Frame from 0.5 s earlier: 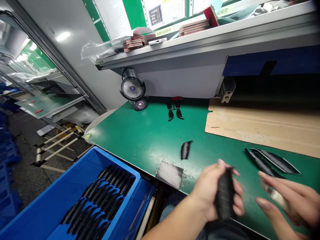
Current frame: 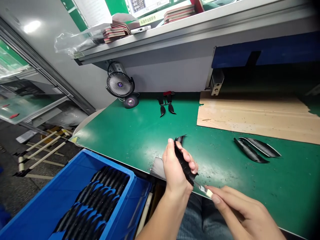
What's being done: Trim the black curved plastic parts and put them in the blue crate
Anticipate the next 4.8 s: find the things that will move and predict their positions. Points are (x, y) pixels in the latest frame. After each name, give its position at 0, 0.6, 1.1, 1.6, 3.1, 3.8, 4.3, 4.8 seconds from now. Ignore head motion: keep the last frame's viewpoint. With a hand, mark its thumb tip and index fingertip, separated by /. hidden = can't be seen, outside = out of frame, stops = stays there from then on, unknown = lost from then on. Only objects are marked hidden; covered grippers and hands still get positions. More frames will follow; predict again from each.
craft knife with cream handle: (208, 192) (208, 188) (232, 188) (256, 177) (218, 188) (210, 185) (228, 182) (263, 190)
short black curved plastic part: (184, 163) (186, 165) (187, 164) (166, 140) (171, 142) stops
long black curved plastic part: (250, 151) (250, 151) (250, 151) (250, 151) (189, 170) (190, 173) (190, 169) (188, 164)
left hand: (172, 140)/(180, 149) (172, 142)/(182, 152) (175, 144)/(182, 150) (168, 126)/(167, 131) (174, 148)/(175, 164) (177, 151)/(174, 167) (177, 150)/(178, 164) (172, 144)/(173, 160)
right hand: (214, 202)/(203, 189) (217, 195)/(207, 188) (214, 186)/(215, 183) (242, 174)/(249, 186) (223, 199)/(215, 180) (218, 193)/(209, 185) (226, 188)/(226, 180) (239, 178)/(231, 183)

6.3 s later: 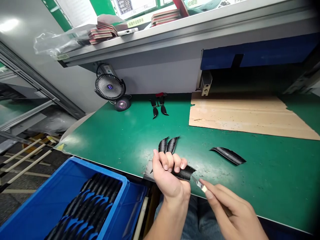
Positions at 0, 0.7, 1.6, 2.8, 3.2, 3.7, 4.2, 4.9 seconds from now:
craft knife with cream handle: (203, 187) (202, 186) hidden hidden hidden hidden (193, 190) (193, 190)
short black curved plastic part: (163, 145) (163, 145) (163, 145) (168, 208) (150, 176) (158, 191) (164, 176) (166, 188)
long black curved plastic part: (182, 173) (181, 176) (216, 162) stops
left hand: (156, 150)/(166, 171) (152, 157)/(164, 179) (173, 160)/(171, 156) (154, 199)/(154, 217) (127, 151)/(131, 151) (126, 150)/(129, 151) (128, 150)/(131, 151) (129, 149)/(133, 151)

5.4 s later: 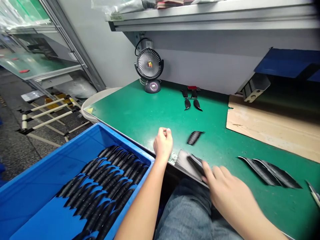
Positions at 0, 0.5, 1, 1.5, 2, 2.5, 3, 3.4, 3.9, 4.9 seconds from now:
short black curved plastic part: (197, 165) (192, 160) (207, 183) (200, 165) (200, 165) (200, 171) (195, 158) (192, 158) (195, 160) (273, 176)
left hand: (170, 130)/(170, 133) (170, 130)/(171, 133) (170, 130)/(171, 133) (171, 130)/(171, 134) (171, 131)/(171, 134) (171, 132)/(171, 135) (171, 132)/(172, 135) (172, 131)/(172, 134) (172, 131)/(172, 134) (270, 180)/(267, 164)
right hand: (212, 178)/(205, 164) (210, 175)/(205, 162) (206, 185)/(207, 169) (211, 184)/(211, 170) (208, 180)/(207, 165) (210, 180)/(204, 164) (209, 175)/(207, 163) (207, 174)/(204, 160) (205, 171)/(200, 157) (259, 203)/(266, 180)

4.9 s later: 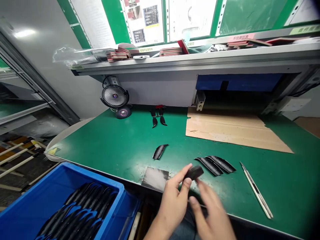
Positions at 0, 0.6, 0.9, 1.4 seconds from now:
short black curved plastic part: (193, 174) (214, 181) (217, 183) (198, 167)
left hand: (189, 178)/(190, 165) (198, 186)/(200, 164) (202, 187)/(210, 166) (174, 164)/(175, 156)
right hand: (193, 199)/(196, 178) (229, 190)/(226, 176) (224, 190)/(231, 187) (199, 178)/(200, 175)

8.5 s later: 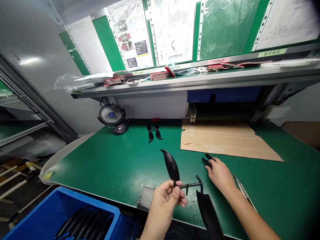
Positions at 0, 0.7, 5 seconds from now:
short black curved plastic part: (171, 165) (172, 164) (160, 183)
long black curved plastic part: (209, 215) (202, 212) (211, 176)
left hand: (179, 186)/(181, 188) (179, 181)/(180, 183) (150, 166)/(155, 169)
right hand: (205, 164)/(207, 163) (211, 206)/(195, 198) unknown

